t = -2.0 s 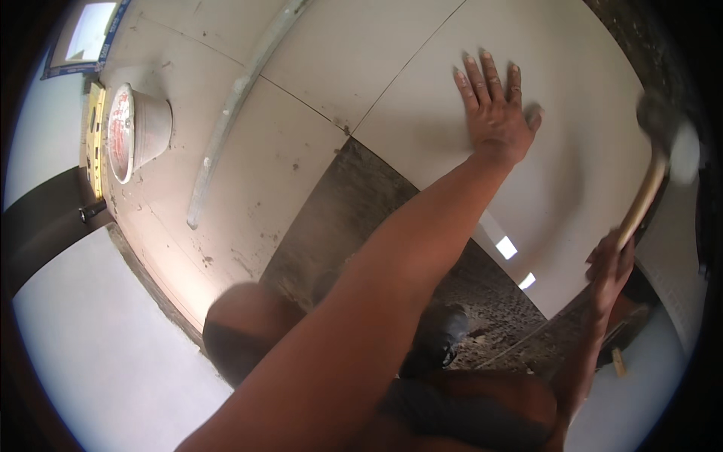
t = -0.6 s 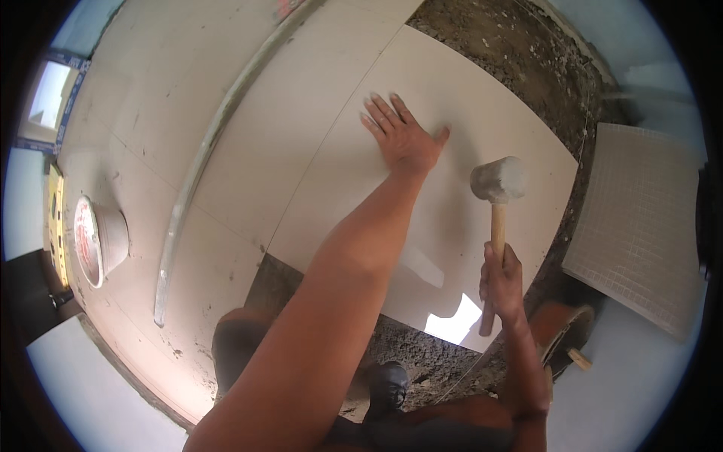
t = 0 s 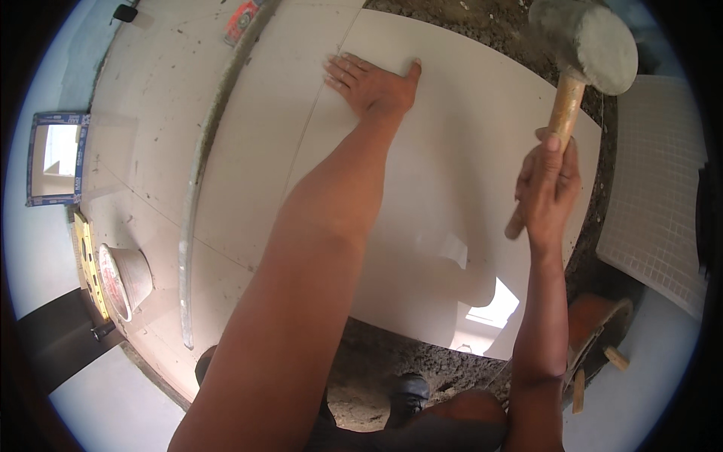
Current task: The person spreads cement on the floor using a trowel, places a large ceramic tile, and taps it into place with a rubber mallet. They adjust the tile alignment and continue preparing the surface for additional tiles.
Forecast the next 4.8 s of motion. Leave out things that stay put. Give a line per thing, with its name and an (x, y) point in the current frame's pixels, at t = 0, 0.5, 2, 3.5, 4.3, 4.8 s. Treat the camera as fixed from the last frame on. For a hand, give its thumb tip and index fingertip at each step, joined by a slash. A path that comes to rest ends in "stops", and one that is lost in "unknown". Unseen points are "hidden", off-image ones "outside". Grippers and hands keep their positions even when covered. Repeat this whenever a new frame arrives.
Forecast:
rubber mallet with wooden handle: (574, 79) (492, 78) (500, 202) (489, 296) (497, 308) (485, 311)
right hand: (547, 134)/(532, 152) (508, 98)/(504, 126) (468, 274)/(472, 270) (440, 359)/(449, 359) (449, 369)/(451, 368) (442, 373)/(451, 373)

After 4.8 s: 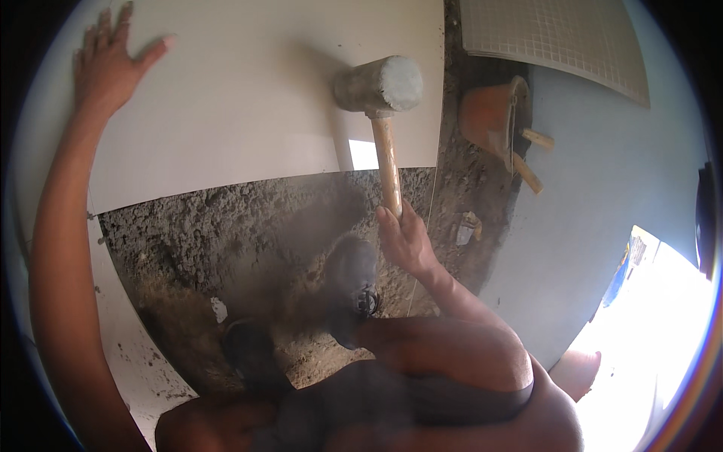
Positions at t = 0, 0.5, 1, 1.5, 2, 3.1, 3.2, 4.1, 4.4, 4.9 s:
rubber mallet with wooden handle: (381, 115) (432, 41) outside outside outside outside outside outside outside outside
left hand: (158, 48)/(130, 4) (266, 121)/(232, 28) unknown
right hand: (379, 211)/(386, 212) (439, 146)/(421, 162) outside/(402, 22) (352, 10)/(360, 23) (359, 48)/(373, 46) (357, 56)/(375, 55) (354, 57)/(372, 56) (351, 57)/(370, 56) (351, 57)/(370, 57) (363, 56)/(381, 40)

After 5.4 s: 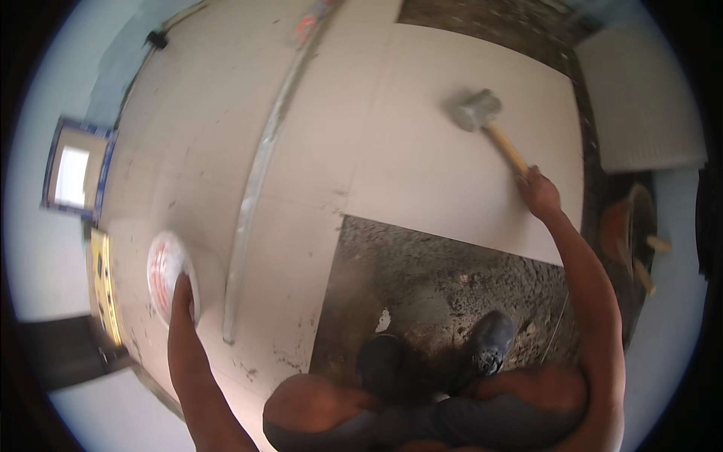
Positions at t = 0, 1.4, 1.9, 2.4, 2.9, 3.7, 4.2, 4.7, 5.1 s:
rubber mallet with wooden handle: (489, 127) (474, 119) (467, 125) (461, 128) (459, 131) (471, 131) (477, 125) (486, 114) (490, 116)
small grey tile spacer strip: hidden (275, 144) (370, 47) hidden hidden (309, 135) stops
left hand: (187, 271)/(187, 268) (287, 145)/(284, 144) (365, 53)/(357, 53) (371, 39)/(360, 41) (364, 38)/(353, 43) (383, 86)/(361, 72) (399, 116)/(368, 97) (414, 163)/(367, 149) (416, 170)/(361, 170)
right hand: (519, 179)/(532, 172) (514, 158)/(523, 154) (512, 164)/(521, 157) (512, 164)/(520, 159) (511, 164)/(519, 157) (512, 165)/(523, 158) (511, 159)/(523, 157) (519, 158)/(527, 147) (523, 170)/(529, 154)

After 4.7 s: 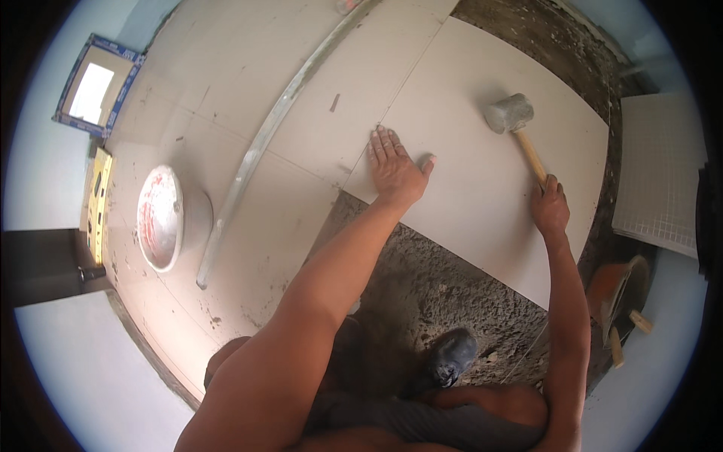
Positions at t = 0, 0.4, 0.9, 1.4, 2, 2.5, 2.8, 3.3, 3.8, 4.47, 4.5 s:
rubber mallet with wooden handle: (519, 132) (521, 136) (514, 139) (492, 129) (492, 129) (512, 107) (512, 38) (504, 50) (502, 181) (484, 157) (484, 161)
left hand: (431, 159)/(387, 132) (430, 167)/(376, 151) (437, 118)/(389, 99) (442, 114)/(398, 94) (438, 111)/(397, 91) (438, 109)/(407, 87) (441, 111)/(408, 89) (434, 106)/(403, 86) (429, 172)/(387, 149) (421, 170)/(379, 149) (420, 171)/(378, 149)
right hand: (538, 187)/(549, 179) (538, 200)/(548, 187) (540, 183)/(551, 171) (459, 48)/(449, 32) (480, 44)/(477, 33) (528, 160)/(532, 153) (516, 86)/(519, 91) (523, 95)/(524, 114) (516, 239)/(515, 250) (509, 216)/(510, 232) (507, 214)/(508, 231)

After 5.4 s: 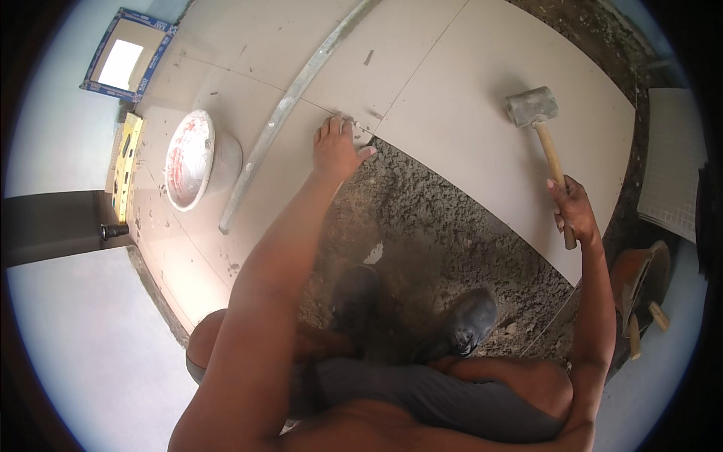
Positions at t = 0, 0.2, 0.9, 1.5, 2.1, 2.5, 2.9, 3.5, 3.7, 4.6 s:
left hand: (372, 146)/(345, 117) (377, 148)/(350, 122) (372, 143)/(351, 119) (371, 143)/(351, 120) (375, 141)/(355, 127) (367, 144)/(351, 130) (384, 63)/(365, 61) (381, 67)/(355, 56) stops
right hand: (549, 179)/(554, 193) (551, 184)/(555, 197) (550, 190)/(558, 197) (553, 194)/(563, 191) (551, 192)/(564, 191) (550, 195)/(563, 194) (571, 120)/(580, 125) (489, 5)/(490, 1) (489, 1)/outside outside

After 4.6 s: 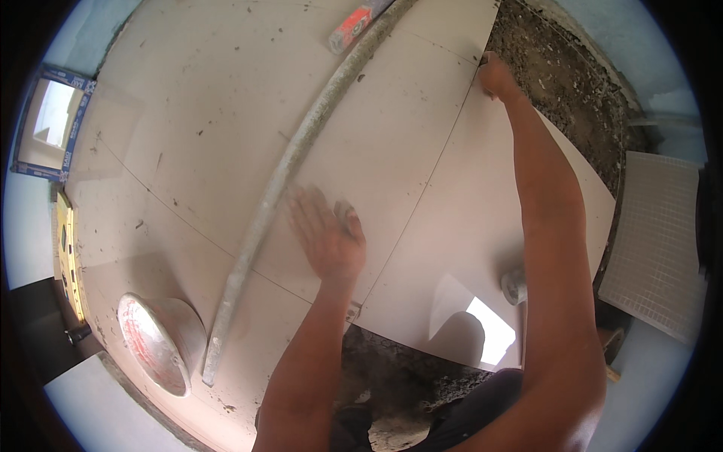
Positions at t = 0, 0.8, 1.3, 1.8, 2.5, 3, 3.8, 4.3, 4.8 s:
rubber mallet with wooden handle: (515, 288) (515, 288) (515, 288) (528, 292) (557, 99) (567, 91) (531, 155) (555, 205) (571, 238)
left hand: (352, 212)/(314, 192) (353, 211)/(316, 191) (355, 211)/(313, 191) (390, 238)/(337, 188) (392, 253)/(359, 189) (395, 252)/(360, 187) (391, 250)/(358, 188) (359, 216)/(343, 173) (295, 312)/(285, 289)
right hand: (487, 72)/(487, 57) (488, 84)/(485, 66) (492, 109)/(487, 93) (522, 317)/(535, 307) (569, 115)/(563, 120) (575, 127)/(570, 132) (530, 193)/(523, 187) (543, 250)/(547, 243) (503, 408)/(504, 391)

